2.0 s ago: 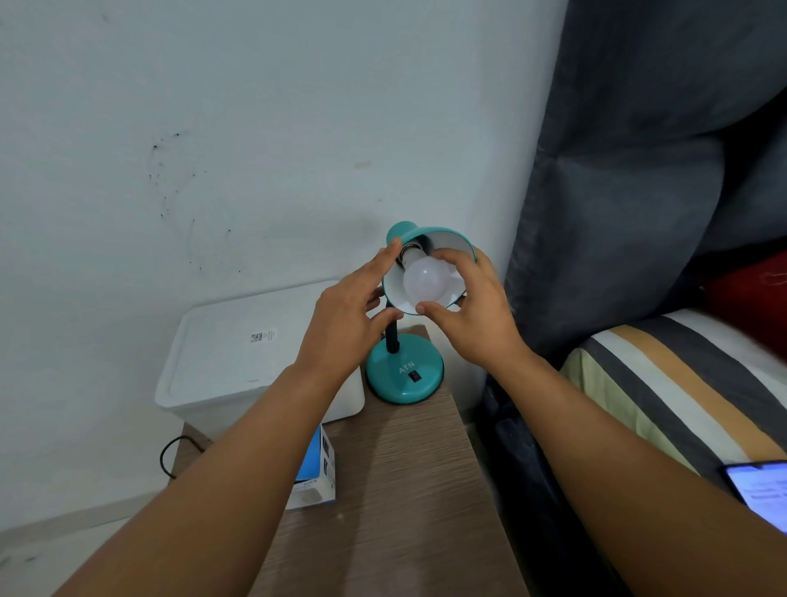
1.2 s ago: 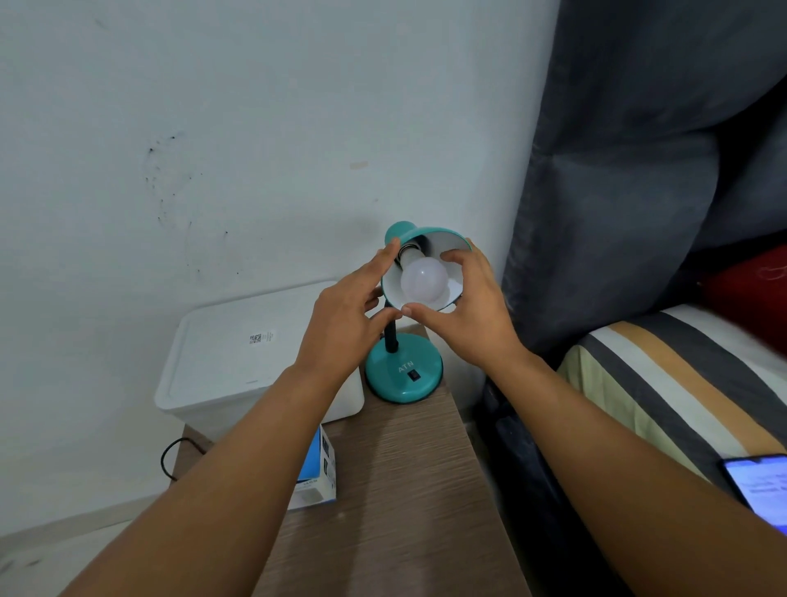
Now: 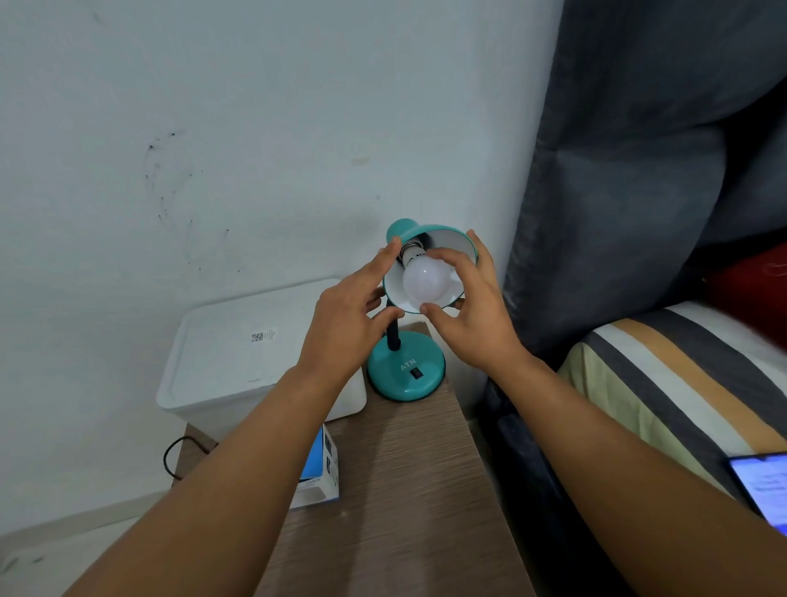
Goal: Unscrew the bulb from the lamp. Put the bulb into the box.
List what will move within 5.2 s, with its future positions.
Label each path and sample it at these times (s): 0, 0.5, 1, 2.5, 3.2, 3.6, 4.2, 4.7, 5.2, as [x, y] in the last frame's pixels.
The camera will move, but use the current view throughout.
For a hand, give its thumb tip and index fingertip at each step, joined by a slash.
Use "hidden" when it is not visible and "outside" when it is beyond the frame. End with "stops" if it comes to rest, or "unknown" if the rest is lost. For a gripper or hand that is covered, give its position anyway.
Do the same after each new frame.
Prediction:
white light bulb: [427, 277] [424, 279] [425, 280] [426, 279] [433, 281] [441, 277] [468, 393] [441, 430] [430, 430]
left hand: [403, 311]/[392, 239] [404, 310]/[392, 239] [406, 310]/[392, 239] [406, 310]/[393, 238] [403, 311]/[392, 239] [405, 316]/[390, 237] [412, 428]/[382, 362] [420, 465]/[390, 410] [422, 464]/[389, 420]
right hand: [420, 306]/[430, 250] [417, 307]/[428, 252] [430, 308]/[431, 245] [407, 306]/[447, 247] [422, 305]/[429, 256] [426, 305]/[453, 253] [453, 425]/[478, 362] [431, 448]/[448, 411] [423, 456]/[437, 413]

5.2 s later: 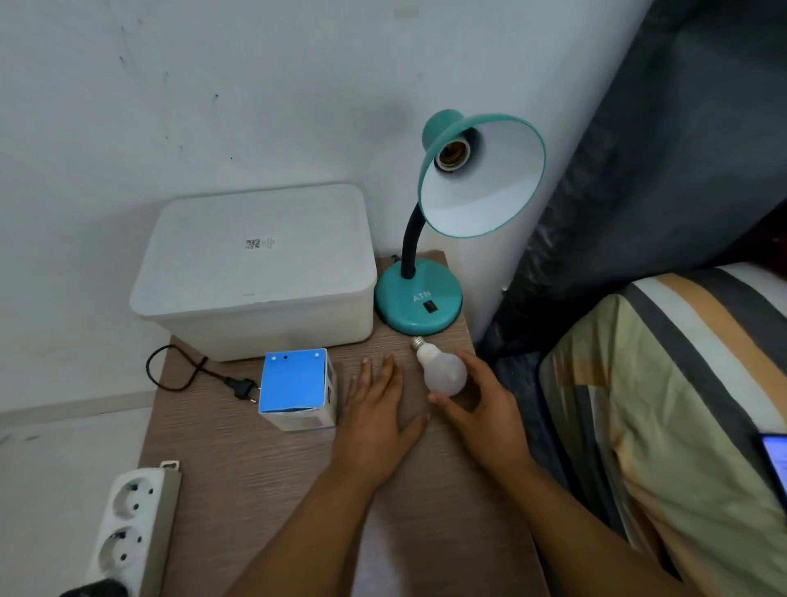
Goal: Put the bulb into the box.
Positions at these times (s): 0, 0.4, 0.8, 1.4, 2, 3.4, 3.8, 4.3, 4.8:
left hand: [428, 403]/[396, 354] [428, 416]/[397, 362] [390, 490]/[358, 423] [328, 487]/[279, 437] [314, 443]/[249, 393] [293, 420]/[283, 391] [289, 417]/[280, 391] [324, 428]/[299, 395] [305, 411]/[291, 390]
right hand: [431, 396]/[451, 352] [434, 403]/[458, 350] [437, 433]/[470, 361] [426, 427]/[456, 357] [416, 429]/[452, 350] [304, 402]/[314, 361] [297, 401]/[307, 353] [309, 392]/[313, 352] [297, 391]/[310, 356]

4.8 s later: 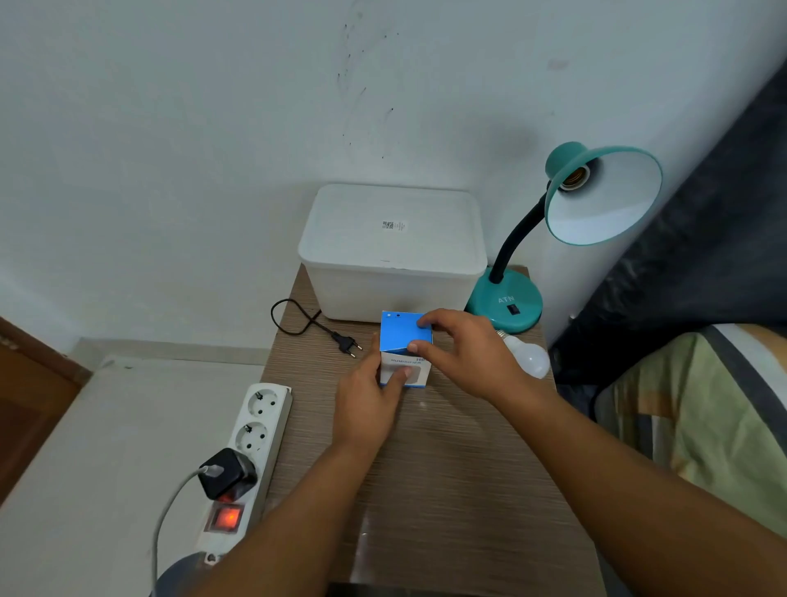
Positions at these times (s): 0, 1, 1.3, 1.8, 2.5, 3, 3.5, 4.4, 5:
white light bulb: hidden [406, 334] [406, 334] [406, 334] [406, 334] [406, 333] [403, 331] [457, 312] [493, 335]
left hand: [405, 365]/[393, 348] [396, 356]/[376, 300] [395, 364]/[381, 310] [388, 354]/[382, 303] [394, 357]/[381, 275] [391, 362]/[383, 268] [392, 356]/[381, 266] [392, 356]/[382, 283] [387, 393]/[388, 323]
right hand: [411, 343]/[419, 321] [414, 317]/[428, 285] [416, 309]/[428, 287] [414, 305]/[432, 293] [408, 330]/[429, 306] [397, 340]/[415, 315] [390, 336]/[414, 339] [474, 305]/[459, 301] [507, 333]/[499, 322]

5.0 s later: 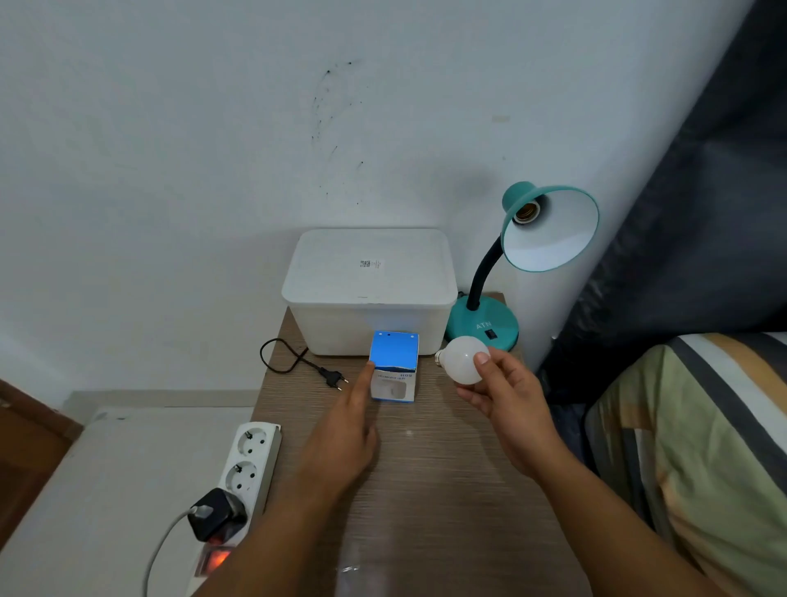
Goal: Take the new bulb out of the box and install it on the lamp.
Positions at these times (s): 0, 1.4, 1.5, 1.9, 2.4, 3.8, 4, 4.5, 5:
white light bulb: [464, 359] [585, 294] [586, 279] [560, 237] [557, 233] stops
left hand: [372, 423]/[369, 355] [473, 326]/[472, 270] [487, 311]/[489, 248] [508, 282]/[523, 179] [511, 261]/[541, 183] stops
right hand: [477, 357]/[471, 347] [550, 317]/[596, 274] [555, 301]/[600, 255] [533, 258]/[572, 219] [527, 257]/[565, 217] [525, 252]/[561, 211] [534, 246]/[570, 215] [536, 237]/[577, 216] [538, 239]/[583, 209]

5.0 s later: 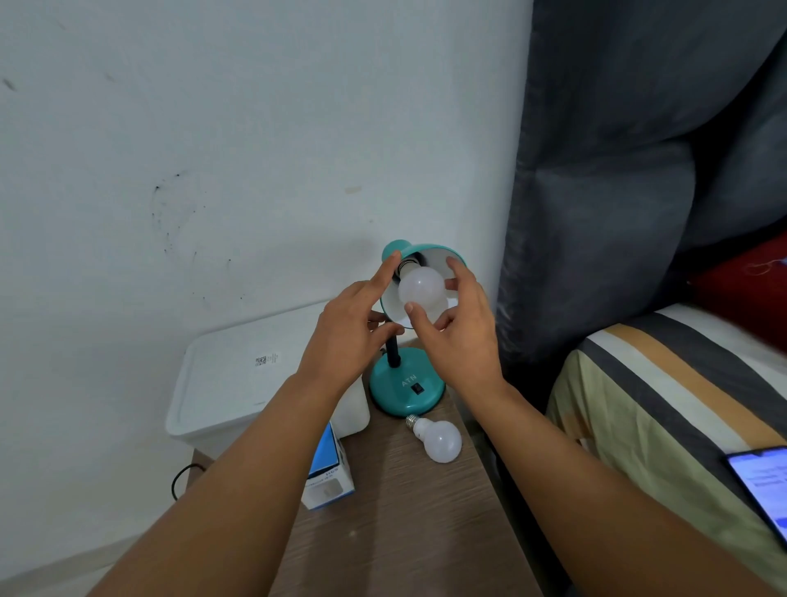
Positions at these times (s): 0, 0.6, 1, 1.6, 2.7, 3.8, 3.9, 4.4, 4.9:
right hand: [412, 301]/[446, 260] [410, 318]/[433, 272] [407, 312]/[433, 264] [411, 310]/[436, 271] [411, 299]/[439, 275] [412, 294]/[436, 280] [410, 294]/[442, 273] [402, 304]/[445, 268] [410, 293]/[434, 285]

